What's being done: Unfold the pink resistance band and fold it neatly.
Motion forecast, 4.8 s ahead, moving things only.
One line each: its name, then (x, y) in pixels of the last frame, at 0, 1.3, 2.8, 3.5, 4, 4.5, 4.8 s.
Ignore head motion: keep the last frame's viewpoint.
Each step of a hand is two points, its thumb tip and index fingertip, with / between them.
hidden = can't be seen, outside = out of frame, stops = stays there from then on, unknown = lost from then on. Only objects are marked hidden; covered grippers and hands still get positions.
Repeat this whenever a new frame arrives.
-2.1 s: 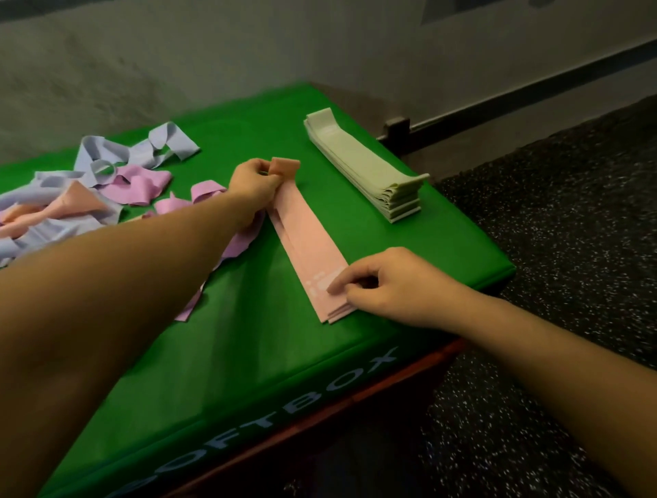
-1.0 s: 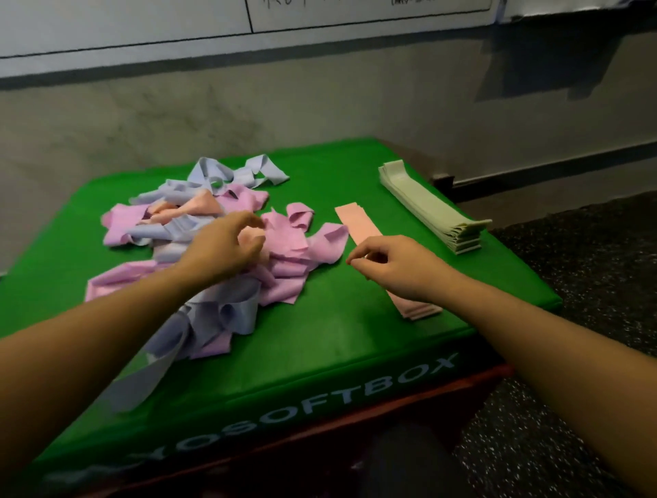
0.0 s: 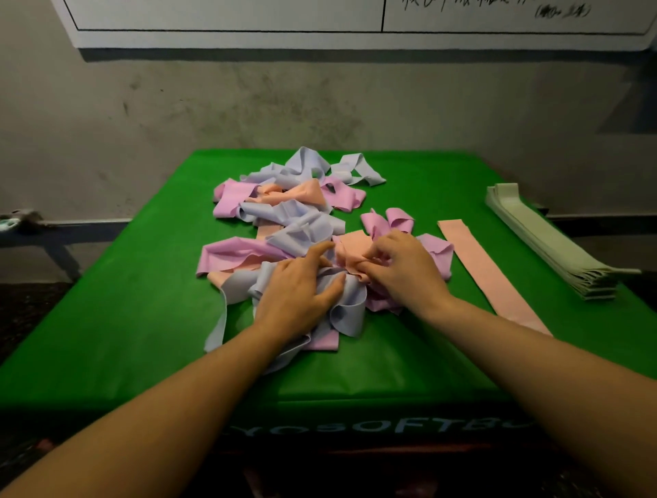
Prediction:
peach-pink resistance band: (352, 249) (493, 334) (516, 431) (529, 362) (507, 264) (492, 260) (470, 267)
left hand: (343, 275)/(334, 244) (445, 316)/(423, 308) (586, 356)/(624, 349) (614, 325)/(630, 300) (526, 206)/(527, 199) (494, 196)/(493, 189) (465, 206)/(461, 198)
right hand: (355, 260)/(366, 262) (524, 324)/(488, 280) outside (648, 305)/(616, 286) (587, 367)/(577, 343) (578, 341)/(563, 328) (552, 316)/(537, 302)

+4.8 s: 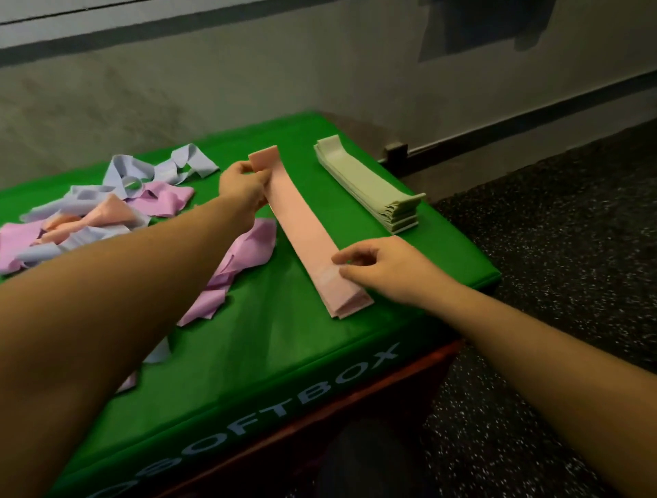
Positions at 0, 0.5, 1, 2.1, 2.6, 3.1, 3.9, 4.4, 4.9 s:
peach-pink resistance band: (306, 234) (293, 204) stops
peach-pink resistance band: hidden hidden (59, 275) (59, 275) (50, 277) (76, 245) (94, 274) (39, 264) (68, 307)
left hand: (269, 176)/(264, 169) (282, 191)/(267, 176) (156, 244)/(160, 234) (28, 319)/(20, 315) (27, 318)/(22, 298) (31, 320)/(30, 298) (32, 323)/(48, 297) outside outside
right hand: (342, 268)/(331, 258) (340, 275)/(332, 257) (249, 264)/(239, 262) (41, 291)/(37, 280) (39, 289)/(47, 281) (73, 238)/(40, 224) (18, 229)/(60, 264) outside outside

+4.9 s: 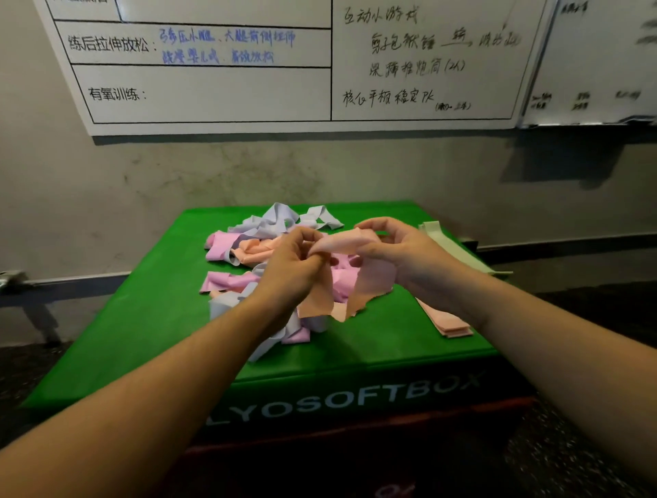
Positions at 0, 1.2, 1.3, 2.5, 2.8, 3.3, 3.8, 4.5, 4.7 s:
peach-pink resistance band: (354, 269) (427, 371) (409, 364) (436, 344) (440, 343) (446, 285) (436, 276) (422, 285) (419, 289)
left hand: (320, 258)/(327, 247) (427, 310)/(432, 302) (424, 305)/(421, 290) (450, 300)/(447, 292) (442, 276)/(445, 274) (426, 225)/(425, 224) (409, 224)/(403, 221) (403, 241)/(393, 236) (407, 242)/(396, 240)
right hand: (356, 252)/(354, 233) (437, 299)/(433, 290) (448, 293)/(441, 286) (458, 281)/(453, 277) (472, 283)/(448, 293) (479, 316)/(473, 313) (484, 318)/(479, 315) (459, 315)/(452, 313) (451, 317)/(446, 309)

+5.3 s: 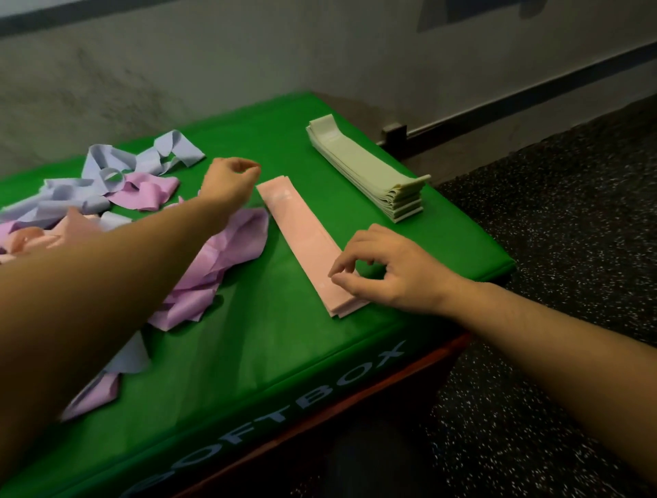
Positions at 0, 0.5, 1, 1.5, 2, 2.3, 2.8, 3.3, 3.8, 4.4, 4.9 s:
left hand: (259, 166)/(257, 163) (71, 264)/(81, 256) outside/(19, 352) outside/(2, 381) outside outside outside (5, 391)/(14, 371) outside outside outside
right hand: (333, 274)/(331, 273) (185, 266)/(181, 267) outside outside (14, 319)/(23, 308) (6, 319)/(24, 305) outside (26, 352)/(68, 312) (2, 271)/(20, 287) outside (30, 486)/(77, 492)

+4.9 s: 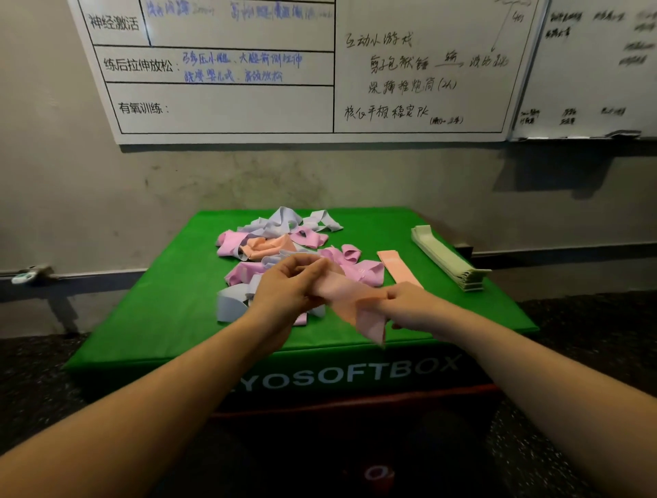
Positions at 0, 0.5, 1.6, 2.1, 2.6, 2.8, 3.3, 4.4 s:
peach-pink resistance band: (351, 301) (339, 333) (384, 326) (401, 315) (403, 280) (396, 272) (394, 272) (394, 299)
left hand: (324, 264)/(325, 265) (348, 262)/(351, 261) (387, 280)/(387, 271) (405, 259)/(416, 256) (385, 221)/(389, 218) (378, 221)/(378, 216) (379, 228)/(380, 226) (388, 253)/(384, 246)
right hand: (356, 300)/(358, 313) (350, 289)/(356, 280) (390, 252)/(384, 256) (410, 260)/(405, 259) (432, 315)/(426, 303) (441, 321)/(441, 298) (462, 327)/(442, 311) (433, 317)/(431, 311)

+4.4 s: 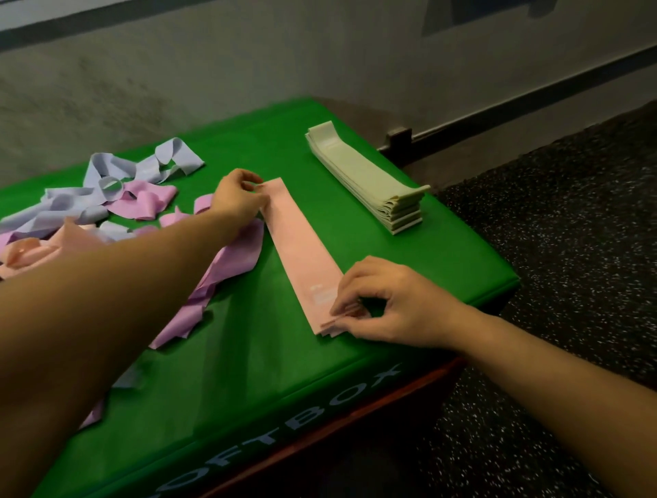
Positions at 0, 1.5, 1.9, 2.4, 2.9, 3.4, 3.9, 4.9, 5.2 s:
peach-pink resistance band: (304, 255) (308, 200) stops
peach-pink resistance band: (51, 246) (51, 246) (38, 254) outside outside outside (54, 381) outside outside
left hand: (267, 192)/(260, 181) outside/(14, 315) outside/(23, 322) (0, 343)/(27, 319) outside outside outside unknown
right hand: (336, 319)/(333, 306) outside (39, 276)/(34, 245) outside outside outside (63, 410)/(30, 379) outside unknown

